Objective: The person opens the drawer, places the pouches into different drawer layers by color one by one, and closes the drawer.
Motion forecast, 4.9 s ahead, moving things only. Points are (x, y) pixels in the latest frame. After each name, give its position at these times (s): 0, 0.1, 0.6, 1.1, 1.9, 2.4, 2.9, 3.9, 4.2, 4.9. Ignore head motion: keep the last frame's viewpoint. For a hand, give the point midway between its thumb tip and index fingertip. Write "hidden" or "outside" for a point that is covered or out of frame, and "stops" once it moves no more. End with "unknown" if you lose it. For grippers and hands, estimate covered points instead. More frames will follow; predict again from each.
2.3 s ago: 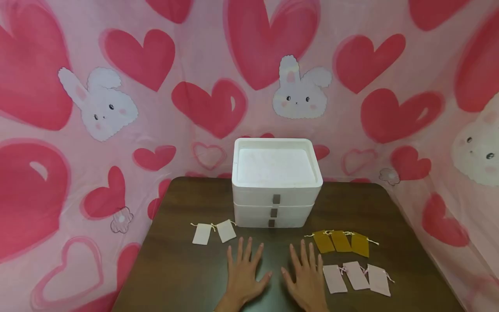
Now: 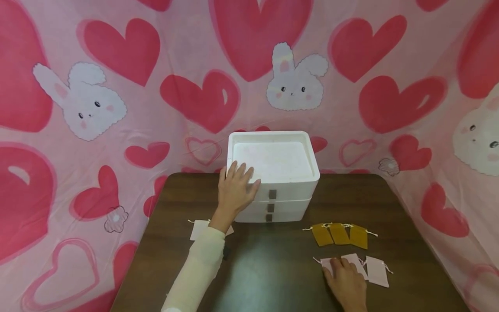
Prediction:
white plastic drawer with brown tab: (273, 192) (273, 192) (273, 192) (273, 192) (273, 192) (273, 191) (273, 194) (273, 199) stops
left hand: (255, 175) (256, 175) (256, 175) (255, 176) (255, 176) (255, 177) (254, 177) (252, 177) (247, 177) (235, 168)
right hand: (330, 270) (331, 269) (292, 230) (277, 203) (272, 201) (269, 199) (269, 202) (271, 209) (270, 210) (272, 217)

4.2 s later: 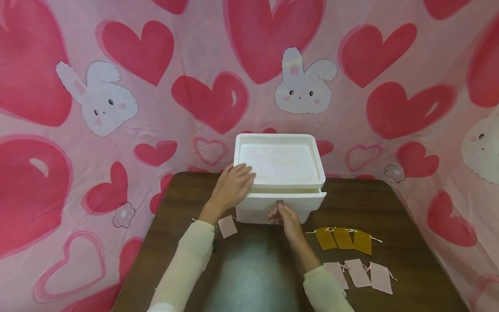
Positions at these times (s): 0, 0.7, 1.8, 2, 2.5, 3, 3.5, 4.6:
white plastic drawer with brown tab: (280, 200) (280, 203) (281, 207) (282, 208) (281, 210) stops
left hand: (254, 178) (242, 169) stops
right hand: (276, 211) (277, 218) (278, 226) (278, 229) (279, 235) stops

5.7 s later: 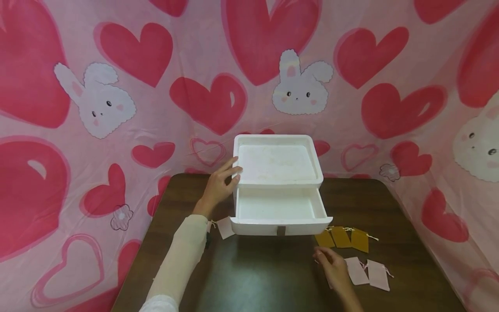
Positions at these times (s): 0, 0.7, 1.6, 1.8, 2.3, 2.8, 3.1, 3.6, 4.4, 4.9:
pink drawstring pouch: (330, 283) (330, 283) (330, 283) (327, 263) (328, 261) (329, 260) (331, 260) (331, 260) (341, 241) (341, 235)
right hand: (317, 252) (329, 266) (328, 272) (327, 272) (332, 275) (332, 276) (332, 276) (333, 276) (345, 252) (348, 247)

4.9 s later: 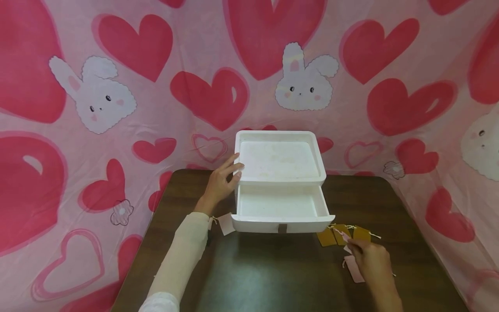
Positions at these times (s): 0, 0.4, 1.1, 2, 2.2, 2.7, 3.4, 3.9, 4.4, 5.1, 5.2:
pink drawstring pouch: (348, 243) (351, 240) (357, 230) (336, 213) (326, 211) (318, 208) (298, 203) (292, 203) (290, 204) stops
right hand: (351, 246) (355, 244) (362, 235) (341, 217) (333, 215) (321, 210) (298, 203) (290, 202) (288, 200) (291, 190) (291, 190)

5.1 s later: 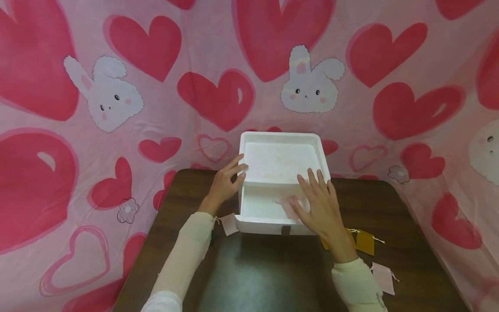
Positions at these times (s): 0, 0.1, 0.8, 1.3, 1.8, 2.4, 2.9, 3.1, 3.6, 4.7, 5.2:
right hand: (296, 192) (296, 192) (307, 198) (317, 202) (332, 205) (337, 213) (342, 216) (346, 218) (349, 229) (354, 244) (352, 251)

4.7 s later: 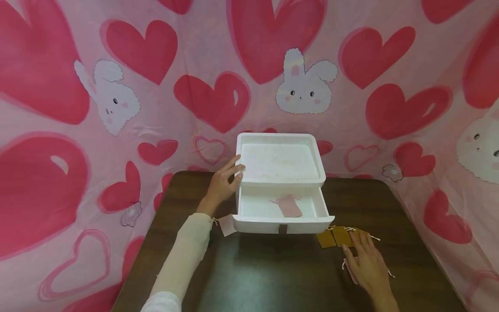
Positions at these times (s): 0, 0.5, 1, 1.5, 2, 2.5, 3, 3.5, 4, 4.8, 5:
pink drawstring pouch: (351, 273) (351, 273) (351, 273) (351, 273) (351, 273) (351, 273) (351, 273) (351, 273) (349, 262) stops
right hand: (350, 241) (348, 248) (348, 252) (349, 259) (350, 264) (350, 269) stops

